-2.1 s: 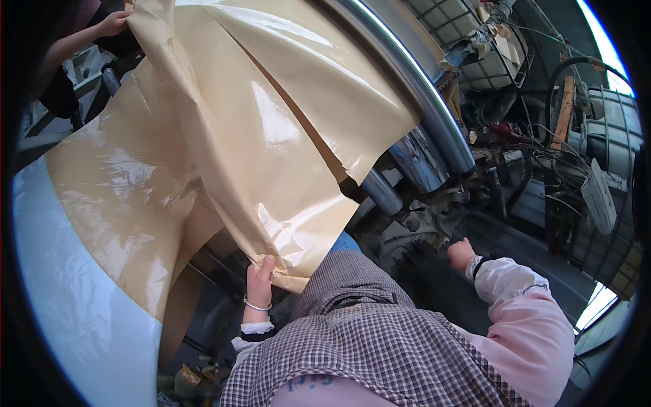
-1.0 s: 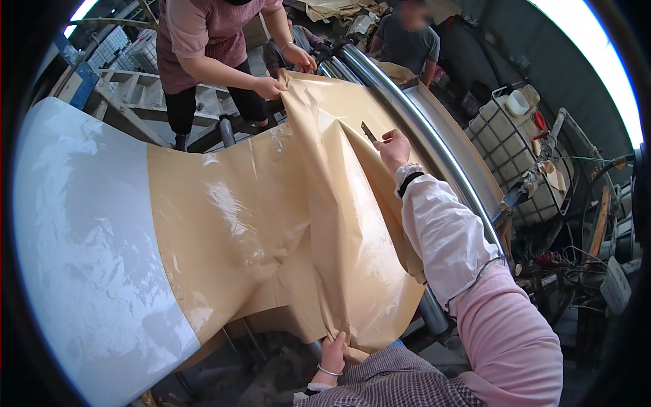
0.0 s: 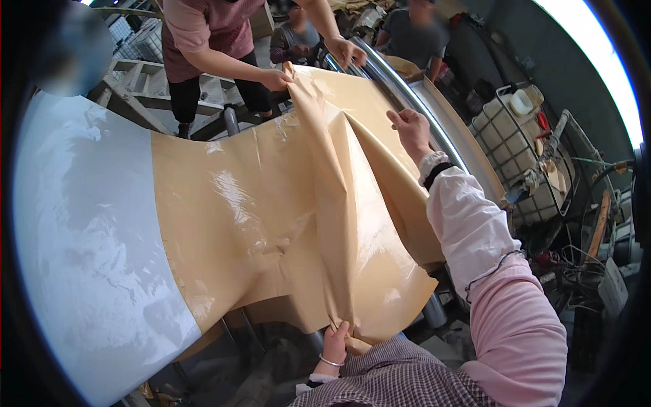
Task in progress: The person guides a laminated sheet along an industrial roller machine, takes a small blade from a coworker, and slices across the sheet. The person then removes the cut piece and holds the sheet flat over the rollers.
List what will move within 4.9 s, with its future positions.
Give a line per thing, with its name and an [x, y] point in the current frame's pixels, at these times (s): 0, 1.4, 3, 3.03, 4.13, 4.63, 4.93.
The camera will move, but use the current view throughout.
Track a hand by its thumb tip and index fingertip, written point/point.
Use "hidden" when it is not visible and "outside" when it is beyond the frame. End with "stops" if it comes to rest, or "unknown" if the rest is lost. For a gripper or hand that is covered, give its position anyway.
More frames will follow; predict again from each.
crumpled tan laminated strip: [356, 219] [339, 256] [356, 228] [356, 229] [365, 223] stops
glossy tan laminated sheet: [392, 148] [408, 185] [412, 189] [412, 190] [422, 179] stops
left hand: [346, 324]/[347, 321] [318, 332]/[315, 326] [337, 323]/[337, 316] [337, 323]/[337, 316] [346, 313]/[348, 308] stops
right hand: [390, 114]/[396, 124] [406, 268]/[403, 271] [426, 284]/[427, 286] [427, 284]/[428, 287] [450, 280]/[449, 282] stops

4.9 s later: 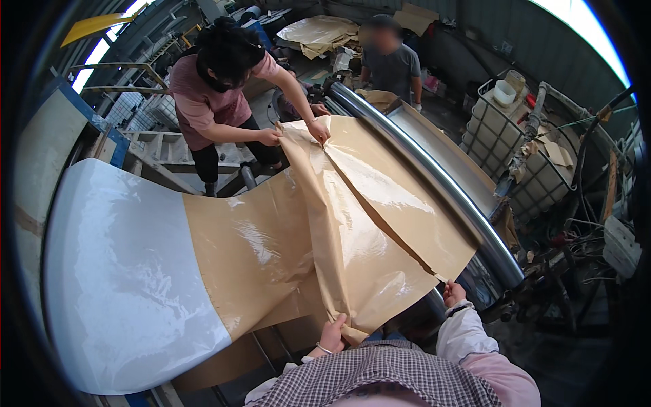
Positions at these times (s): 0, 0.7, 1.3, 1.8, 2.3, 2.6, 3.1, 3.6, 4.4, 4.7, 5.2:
crumpled tan laminated strip: [351, 242] [350, 240] [354, 239] [353, 238] [353, 237] [349, 238] [348, 235] [318, 250] [241, 240] [265, 177] [304, 85]
glossy tan laminated sheet: [407, 195] [408, 194] [408, 191] [407, 190] [408, 190] [407, 190] [404, 190] [401, 191] [394, 189] stops
left hand: [343, 314]/[346, 311] [342, 312]/[345, 308] [343, 313]/[346, 308] [343, 312]/[347, 309] [345, 313]/[348, 310] [344, 313]/[348, 311] [348, 315]/[352, 311] [325, 332]/[329, 329] [221, 305]/[235, 296] [218, 228]/[230, 225] [272, 105]/[286, 104]
right hand: [450, 279]/[449, 282] [454, 278]/[453, 281] [454, 278]/[453, 280] [454, 278]/[453, 280] [455, 277]/[454, 279] [456, 277]/[455, 279] [455, 277]/[454, 280] [455, 278]/[456, 280] [457, 271]/[457, 271] stops

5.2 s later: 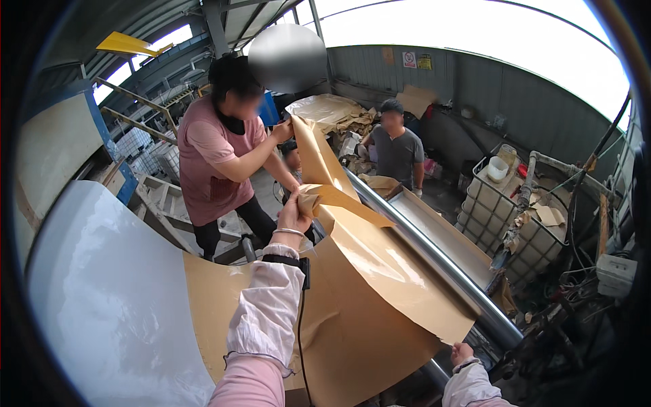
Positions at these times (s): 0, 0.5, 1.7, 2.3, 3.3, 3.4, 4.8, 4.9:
crumpled tan laminated strip: [323, 171] [329, 161] [381, 150] [381, 150] hidden hidden hidden hidden
left hand: [292, 186]/[305, 187] [313, 166]/[319, 167] [333, 161]/[348, 168] [327, 329]/[344, 332] [325, 378]/[334, 378] [323, 381]/[331, 381] [322, 396]/[330, 396] [322, 397]/[330, 397]

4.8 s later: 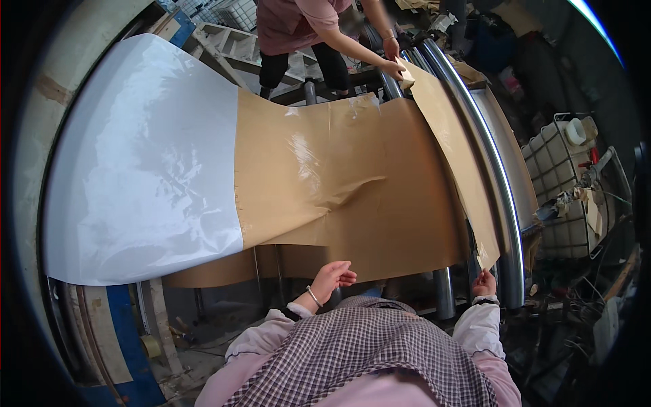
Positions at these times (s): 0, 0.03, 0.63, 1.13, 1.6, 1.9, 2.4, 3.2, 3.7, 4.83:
glossy tan laminated sheet: [458, 158] [459, 157] [462, 159] [463, 159] [464, 160] [467, 167] [472, 169] [466, 165] [468, 163] hidden
left hand: [346, 263]/[352, 265] [346, 263]/[352, 266] [345, 263]/[351, 266] [345, 264]/[352, 264] [345, 265]/[352, 265] [347, 266]/[354, 266] [347, 265]/[353, 265] [347, 264]/[354, 265] [350, 264]/[355, 265] [100, 333]/[84, 348]
right hand: [486, 268]/[486, 270] [486, 268]/[486, 270] [484, 268]/[484, 270] [483, 268]/[483, 270] [482, 268]/[483, 270] [481, 269]/[482, 271] [483, 269]/[483, 270] [481, 270]/[481, 271] [484, 270]/[483, 272] [476, 245]/[473, 248]

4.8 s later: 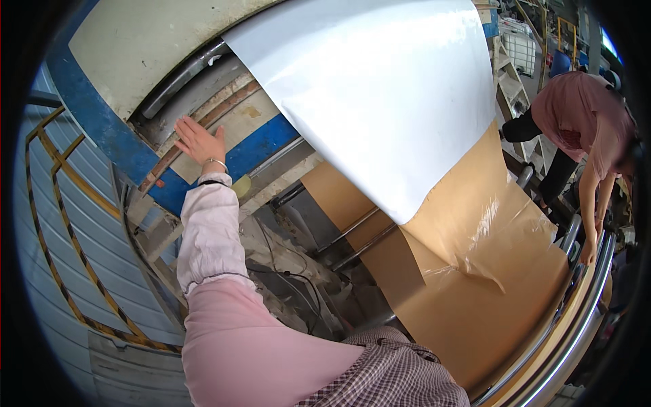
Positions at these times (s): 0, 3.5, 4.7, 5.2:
left hand: [217, 126]/[184, 115] [268, 136]/[243, 125] [448, 387]/[443, 387] [448, 390]/[446, 389]
right hand: [484, 400]/[482, 399] [452, 394]/[450, 394] [448, 390]/[444, 387] [453, 396]/[448, 391]

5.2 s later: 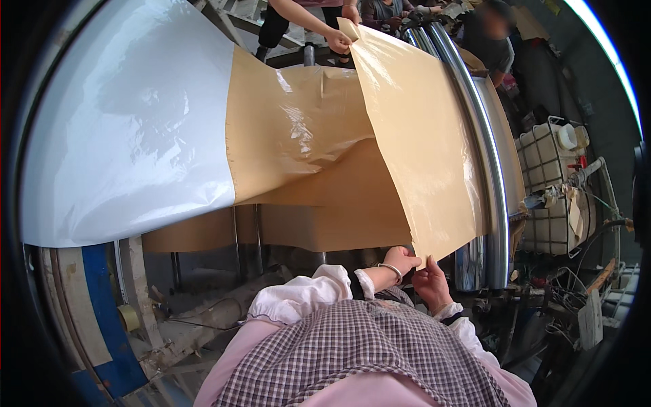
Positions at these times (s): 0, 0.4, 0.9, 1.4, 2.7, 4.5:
glossy tan laminated sheet: [422, 142] [406, 134] [401, 148] [391, 141] [409, 152] [406, 153]
white sheet with tan end: [226, 127] [226, 127] [230, 137] [231, 134] [240, 140] [249, 140]
left hand: [420, 261]/[418, 262] [413, 260]/[409, 261] [248, 214]/[247, 216] [252, 210]/[247, 208] [294, 218]/[286, 210] [313, 210]/[306, 202]
right hand: [432, 257]/[423, 259] [426, 255]/[418, 257] [412, 268]/[404, 267] [416, 266]/[410, 268] [397, 267]/[394, 271] [479, 239]/[469, 258]

